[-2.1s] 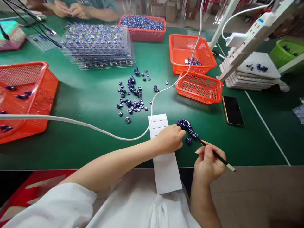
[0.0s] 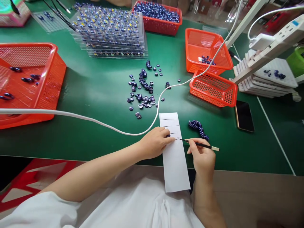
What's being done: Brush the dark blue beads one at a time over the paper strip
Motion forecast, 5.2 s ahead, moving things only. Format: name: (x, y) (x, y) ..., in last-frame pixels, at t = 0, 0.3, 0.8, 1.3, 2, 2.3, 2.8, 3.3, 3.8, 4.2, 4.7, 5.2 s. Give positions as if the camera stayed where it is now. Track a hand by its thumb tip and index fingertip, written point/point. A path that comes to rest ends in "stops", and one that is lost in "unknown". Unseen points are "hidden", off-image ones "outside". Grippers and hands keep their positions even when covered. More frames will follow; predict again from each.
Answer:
black tweezers with pale end: (200, 144) (199, 144) (201, 146) (199, 146) (198, 150) (200, 149) (210, 149) (208, 149) (203, 147) (210, 151) (206, 154) (205, 154)
dark blue bead: (168, 136) (168, 136) (166, 135) (168, 137) (168, 137) (168, 138) (179, 138) (186, 142) (181, 140) stops
left hand: (167, 141)/(174, 140) (167, 142)/(174, 140) (166, 141)/(174, 139) (167, 142)/(175, 141) (166, 143)/(175, 141) (166, 143)/(174, 141) (182, 142)/(181, 138) (190, 148)/(182, 141) (184, 145)/(186, 139) (182, 143)/(184, 138) stops
right hand: (191, 140)/(190, 141) (189, 140)/(189, 141) (192, 141)/(191, 142) (189, 141)/(189, 142) (188, 146)/(186, 144) (190, 145)/(188, 144) (205, 145)/(205, 145) (202, 147)/(202, 145) (198, 145)/(198, 144) (202, 146)/(202, 145) (195, 149)/(196, 147) (194, 148)/(195, 146)

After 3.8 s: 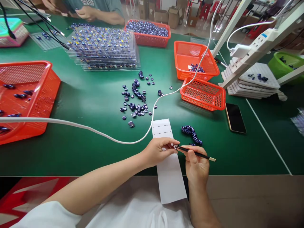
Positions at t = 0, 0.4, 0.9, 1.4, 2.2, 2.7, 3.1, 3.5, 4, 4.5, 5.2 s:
black tweezers with pale end: (195, 153) (202, 156) (199, 159) (198, 159) (197, 159) (197, 159) (195, 158) (195, 157) (224, 162) (224, 163) (212, 158)
left hand: (177, 151)/(179, 145) (175, 149)/(177, 144) (174, 149)/(177, 144) (174, 149)/(177, 145) (172, 149)/(176, 145) (171, 148)/(175, 145) (171, 148)/(175, 145) (171, 149)/(176, 146) (138, 123)/(141, 114) (188, 147)/(195, 146) (175, 139)/(178, 140)
right hand: (190, 150)/(190, 149) (195, 151)/(195, 150) (188, 154)/(189, 152) (187, 154)/(188, 152) (187, 155)/(187, 152) (186, 155)/(187, 152) (185, 154)/(185, 152) (186, 153)/(185, 151) (215, 153)/(215, 154) (217, 154)/(217, 155) (207, 153)/(206, 153)

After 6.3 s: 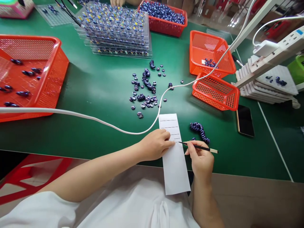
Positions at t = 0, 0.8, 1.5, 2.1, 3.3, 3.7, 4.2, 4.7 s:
black tweezers with pale end: (199, 147) (206, 152) (212, 154) (206, 158) (204, 159) (205, 158) (204, 158) (217, 157)
dark blue bead: hidden (183, 139) (181, 142) (181, 142) (181, 141) (181, 142) (181, 142) (159, 118)
left hand: (169, 144)/(173, 145) (183, 140)/(189, 140) (183, 148)/(185, 143) (182, 147)/(184, 142) (181, 145)/(183, 141) (181, 145)/(183, 142) (181, 145)/(183, 141) (158, 121)/(162, 116)
right hand: (189, 143)/(189, 143) (205, 150)/(204, 148) (204, 147)/(204, 147) (195, 152)/(196, 150) (193, 153)/(194, 150) (194, 153)/(194, 150) (193, 152)/(192, 150) (212, 151)/(212, 153)

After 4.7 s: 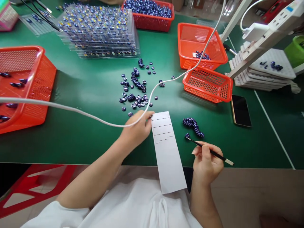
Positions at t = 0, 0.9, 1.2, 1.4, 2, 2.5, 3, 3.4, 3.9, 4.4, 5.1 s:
black tweezers with pale end: (211, 151) (217, 154) (217, 153) (214, 152) (191, 142) (190, 140) (192, 142) (200, 148) (206, 149) (198, 147) (199, 148)
dark blue bead: hidden (187, 137) (184, 136) (169, 134) hidden hidden hidden (163, 138) (174, 136) (176, 140) (174, 138)
left hand: (149, 120)/(154, 114) (185, 140)/(185, 138) (182, 139)/(183, 137) (169, 136)/(172, 134) (159, 140)/(166, 140) (158, 142)/(165, 142) (159, 142)/(165, 141) (165, 141)/(164, 138) (177, 142)/(176, 135) (178, 146)/(174, 139) (174, 142)/(178, 137)
right hand: (205, 145)/(205, 147) (211, 146)/(211, 148) (211, 146)/(210, 147) (207, 146)/(207, 147) (182, 138)/(182, 138) (180, 137)/(181, 138) (182, 139)/(183, 139) (192, 143)/(194, 144) (200, 144)/(201, 145) (195, 145)/(196, 143) (194, 144)/(195, 144)

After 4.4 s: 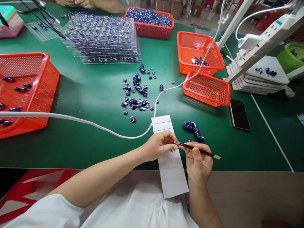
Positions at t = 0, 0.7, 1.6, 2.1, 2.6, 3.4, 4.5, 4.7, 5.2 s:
black tweezers with pale end: (199, 150) (200, 151) (200, 158) (198, 157) (198, 156) (199, 157) (197, 154) (206, 155) (226, 158)
dark blue bead: (177, 143) (174, 142) (173, 140) (173, 140) (173, 141) (171, 141) (172, 143) (163, 130) (109, 84)
left hand: (179, 149)/(175, 143) (175, 145)/(178, 140) (174, 145)/(178, 140) (174, 145)/(178, 140) (174, 145)/(178, 141) (173, 145)/(177, 142) (174, 146)/(178, 142) (161, 132)/(167, 127) (175, 141)/(184, 134)
right hand: (195, 148)/(196, 146) (194, 148)/(195, 147) (187, 152)/(189, 150) (187, 152)/(187, 149) (186, 152)/(187, 149) (188, 152)/(188, 149) (188, 149)/(188, 147) (199, 149)/(199, 149) (219, 150)/(219, 151)

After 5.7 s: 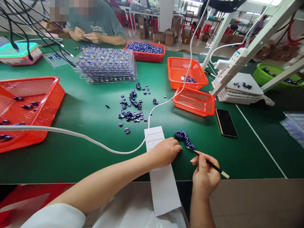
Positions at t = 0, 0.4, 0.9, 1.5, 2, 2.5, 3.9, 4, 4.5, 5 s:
black tweezers with pale end: (209, 162) (204, 159) (179, 153) (180, 153) (183, 153) (184, 160) (189, 163) (189, 163) (188, 162) (187, 162)
dark blue bead: hidden (169, 145) hidden hidden hidden (165, 151) stops
left hand: (177, 150)/(180, 151) (166, 146)/(170, 146) (147, 151)/(156, 151) (151, 156)/(156, 156) (150, 154)/(157, 155) (164, 155)/(168, 154) (164, 153)/(169, 149) stops
right hand: (202, 155)/(202, 155) (198, 155)/(199, 154) (170, 151)/(171, 152) (171, 150)/(172, 151) (174, 150)/(175, 151) (183, 159)/(182, 157) (179, 159)/(179, 156) (178, 159)/(179, 156) (178, 158)/(179, 156) (177, 159)/(176, 156)

